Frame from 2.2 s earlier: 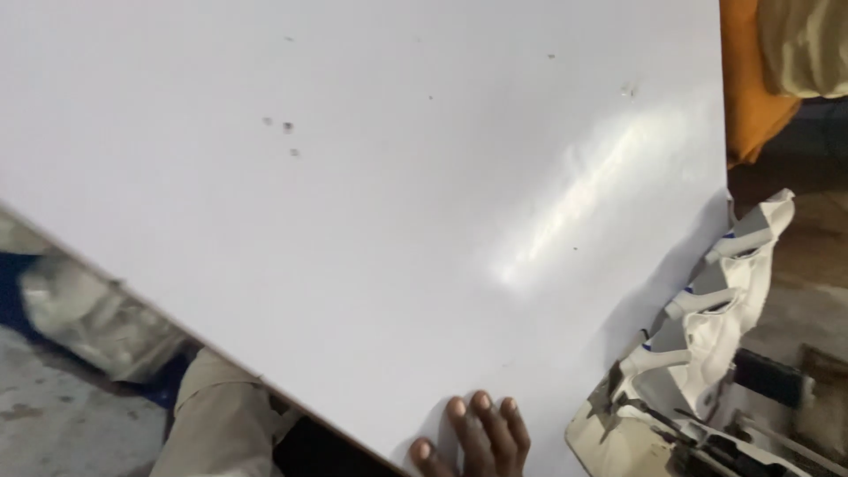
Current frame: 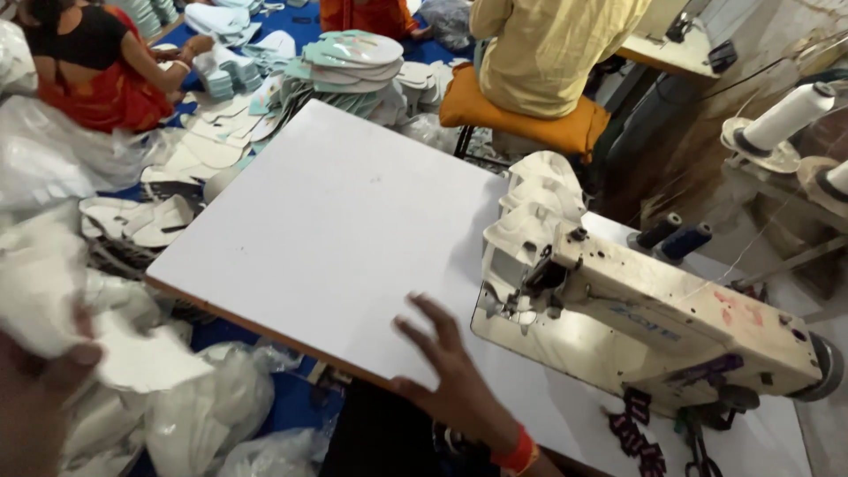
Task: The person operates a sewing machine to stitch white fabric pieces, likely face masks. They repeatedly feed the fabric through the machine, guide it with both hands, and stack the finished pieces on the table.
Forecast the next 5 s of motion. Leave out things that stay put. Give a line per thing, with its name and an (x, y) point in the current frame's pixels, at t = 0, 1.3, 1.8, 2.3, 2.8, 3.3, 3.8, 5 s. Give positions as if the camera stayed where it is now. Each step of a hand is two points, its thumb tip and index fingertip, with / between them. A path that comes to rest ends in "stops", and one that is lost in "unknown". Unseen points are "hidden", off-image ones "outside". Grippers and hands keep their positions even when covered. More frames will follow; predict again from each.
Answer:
white fabric shoe upper: hidden (422, 143) (420, 163) (433, 209) (441, 269) (436, 266) (442, 263) (423, 252)
right hand: (390, 384)/(396, 320) (499, 295)/(509, 275) (504, 256)/(510, 243) (485, 271)/(496, 255) (505, 328)/(489, 305) (671, 305)/(660, 296) (522, 326)/(513, 307) (465, 281)/(449, 268)

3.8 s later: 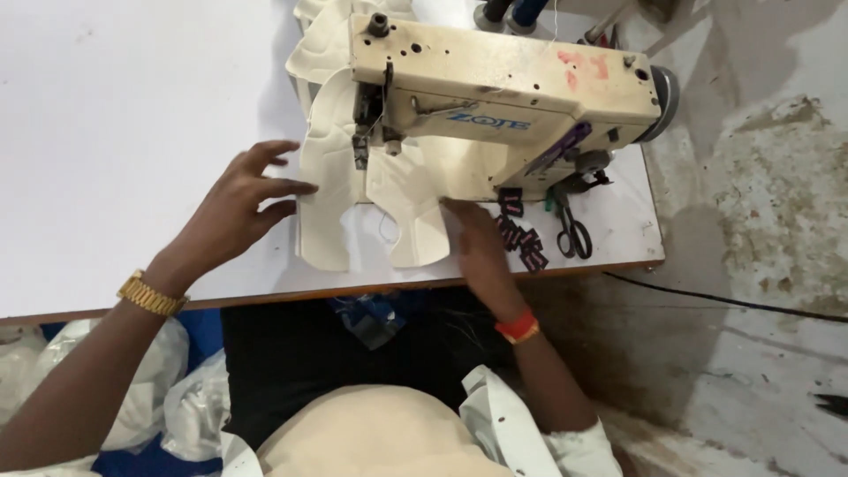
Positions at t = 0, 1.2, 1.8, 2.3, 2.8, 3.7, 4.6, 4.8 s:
white fabric shoe upper: (355, 175) (331, 163) (327, 154) (325, 146) (325, 141) (326, 123) (312, 92) (305, 82)
left hand: (290, 213)/(311, 190) (319, 183)/(331, 172) (322, 178)/(330, 168) (319, 166)/(325, 162) (317, 162)/(327, 155) (318, 134)/(320, 121) (315, 115)/(315, 102) (312, 113)/(312, 101)
right hand: (464, 229)/(451, 211) (395, 188)/(373, 177) (389, 181)/(366, 172) (389, 166)/(363, 159) (390, 160)/(393, 159) (398, 150)/(405, 147) (395, 138)/(395, 130) (395, 139)/(391, 126)

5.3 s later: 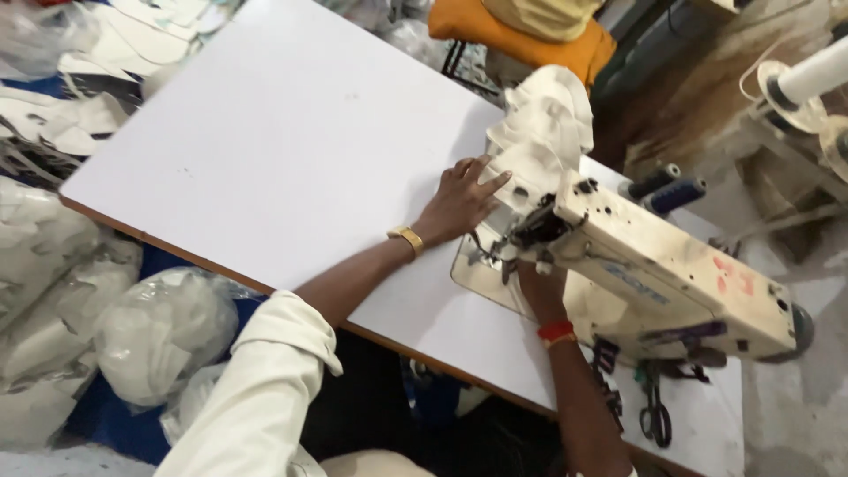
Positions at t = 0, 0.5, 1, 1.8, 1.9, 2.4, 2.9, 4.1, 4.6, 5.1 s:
left hand: (498, 205)/(506, 177) (499, 202)/(497, 157) (502, 198)/(493, 153) (500, 201)/(485, 154) stops
right hand: (520, 256)/(521, 251) (521, 261)/(525, 254) (523, 261)/(523, 250) (526, 256)/(524, 240) (526, 255)/(524, 237) (526, 256)/(528, 245) (526, 250)/(532, 234) (522, 246)/(528, 230) (524, 246)/(525, 228) (523, 242)/(542, 228)

